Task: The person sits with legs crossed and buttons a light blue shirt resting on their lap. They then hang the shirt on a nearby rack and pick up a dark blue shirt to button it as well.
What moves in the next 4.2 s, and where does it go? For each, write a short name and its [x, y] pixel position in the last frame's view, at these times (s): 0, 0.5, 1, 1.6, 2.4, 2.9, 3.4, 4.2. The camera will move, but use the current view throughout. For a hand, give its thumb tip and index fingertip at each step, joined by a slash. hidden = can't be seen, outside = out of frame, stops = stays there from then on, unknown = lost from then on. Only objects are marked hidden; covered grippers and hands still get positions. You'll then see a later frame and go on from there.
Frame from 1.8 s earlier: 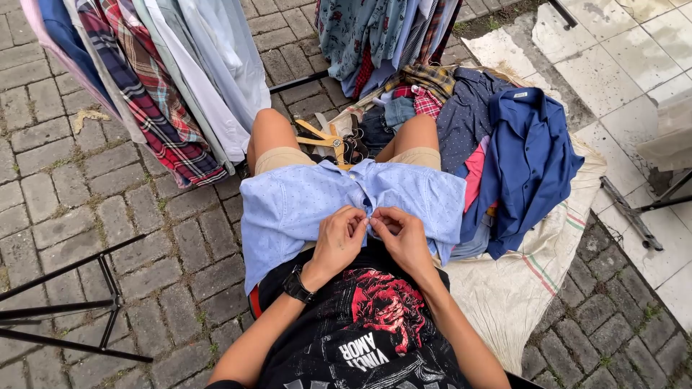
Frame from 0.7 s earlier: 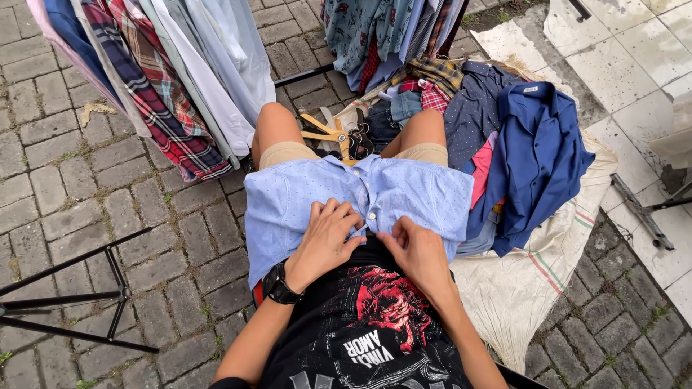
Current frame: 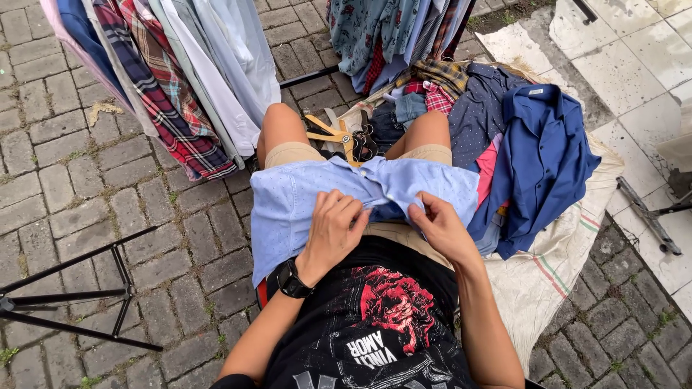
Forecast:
left hand: [370, 211]/[356, 222] [372, 222]/[366, 215] [374, 233]/[372, 226] [377, 222]/[374, 216] [399, 218]/[399, 216] [398, 218]/[398, 219] [394, 226]/[393, 229] [389, 215]/[392, 213]
right hand: [409, 206]/[413, 216] [385, 227]/[398, 225] [393, 213]/[404, 207] [411, 227]/[406, 226] [407, 216]/[408, 211] [408, 219]/[405, 211] [403, 224]/[397, 218] [393, 223]/[394, 220]

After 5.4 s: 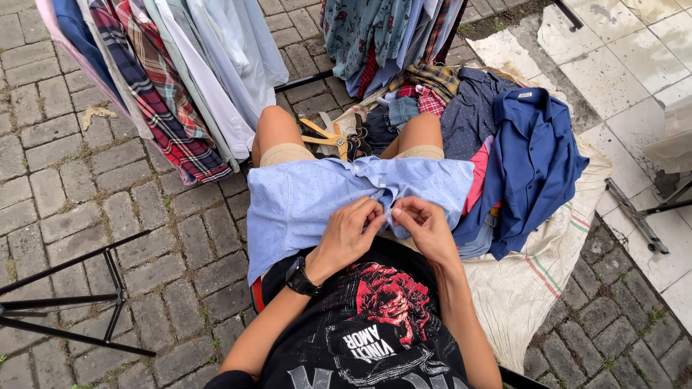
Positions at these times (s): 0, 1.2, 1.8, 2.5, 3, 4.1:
left hand: [384, 217]/[379, 220] [369, 222]/[357, 219] [377, 220]/[377, 217] stops
right hand: [392, 210]/[392, 207] [400, 225]/[402, 224] [384, 218]/[385, 216] [386, 221]/[380, 214] [388, 219]/[378, 212] [379, 220]/[382, 217]

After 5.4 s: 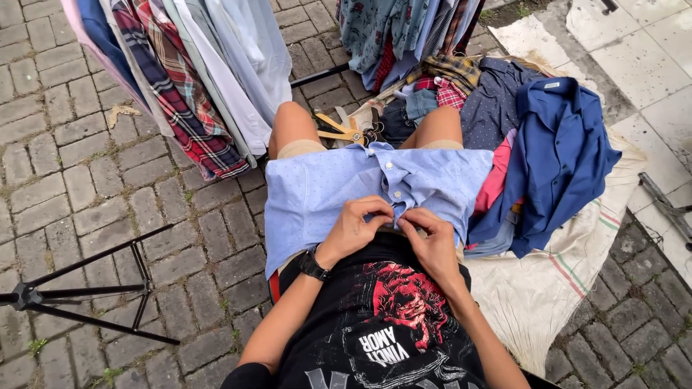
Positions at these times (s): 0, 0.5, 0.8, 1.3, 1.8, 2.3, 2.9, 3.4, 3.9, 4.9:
left hand: [394, 218]/[396, 220] [393, 215]/[401, 215] [393, 219]/[407, 216] [390, 219]/[387, 221] [393, 218]/[392, 220] [393, 214]/[396, 220] [395, 223]/[394, 228] [402, 221]/[406, 221] [408, 227]/[410, 227] [403, 220]/[402, 216]
right hand: [399, 219]/[396, 219] [391, 231]/[396, 222] [394, 223]/[391, 216] [394, 225]/[392, 217] [400, 223]/[398, 219] [399, 220]/[399, 217] [403, 219]/[405, 215] [411, 220]/[406, 222] [413, 222]/[406, 226] [409, 212]/[408, 213]

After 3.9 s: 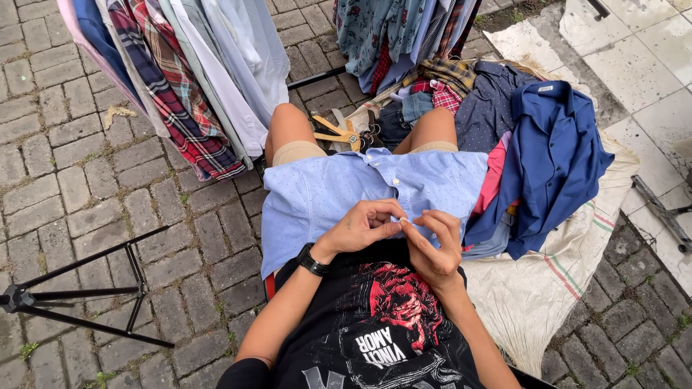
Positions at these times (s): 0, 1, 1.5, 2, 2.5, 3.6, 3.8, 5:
light blue button-up shirt: [374, 190] [374, 186] [374, 189] [364, 186] [357, 183] stops
left hand: [404, 224]/[406, 225] [399, 218]/[398, 214] [384, 175]/[380, 170] [389, 211]/[380, 203] [380, 205]/[373, 205] [383, 200]/[382, 199] [382, 201]/[382, 200] [379, 202]/[378, 204]
right hand: [409, 219]/[402, 224] [405, 210]/[404, 211] [412, 207]/[417, 204] [409, 202]/[410, 202] [389, 202]/[389, 202] [390, 199]/[388, 197] [394, 197]/[387, 198] [385, 200]/[383, 199]

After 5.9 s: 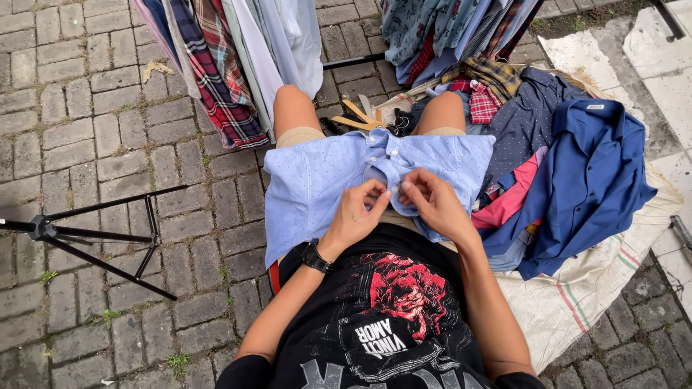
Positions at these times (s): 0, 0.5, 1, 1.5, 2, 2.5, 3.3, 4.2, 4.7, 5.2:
left hand: [388, 193]/[389, 196] [391, 199]/[380, 190] [354, 139]/[359, 145] [400, 197]/[383, 191] [384, 192]/[379, 184] [390, 190]/[381, 184] [389, 183]/[380, 189] [397, 208]/[385, 193] [397, 212]/[389, 212] [413, 216]/[413, 213]
right hand: [403, 184]/[399, 186] [450, 187]/[442, 191] [473, 161]/[480, 139] [450, 176]/[456, 163] [445, 189]/[437, 181] [433, 192]/[428, 191] [451, 174]/[448, 168] [400, 206]/[407, 193] [434, 176]/[431, 174] [427, 206]/[422, 203]

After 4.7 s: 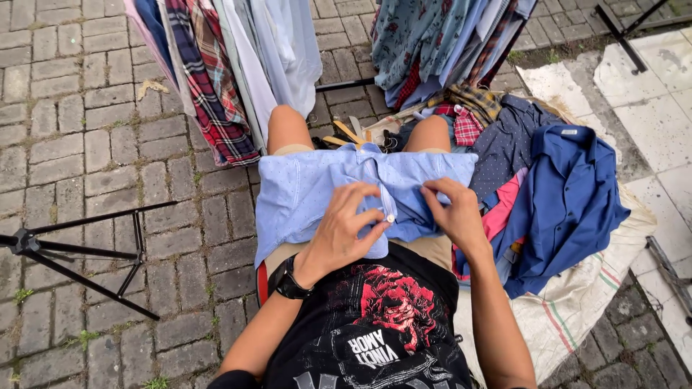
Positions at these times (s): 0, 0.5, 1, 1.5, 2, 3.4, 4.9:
light blue button-up shirt: [365, 191] [367, 192] [367, 192] [364, 191] [363, 192] [366, 194] [326, 180]
left hand: [386, 223]/[378, 224] [401, 227]/[401, 224] [397, 223]/[398, 221] [397, 220]/[398, 223] [396, 220]/[399, 223] [389, 235]/[381, 237] [476, 189]/[516, 189]
right hand: [421, 190]/[418, 189] [415, 218]/[410, 216] [407, 220]/[408, 216] [406, 222]/[403, 221] [406, 217]/[402, 213] [391, 236]/[388, 235] [426, 175]/[423, 174]

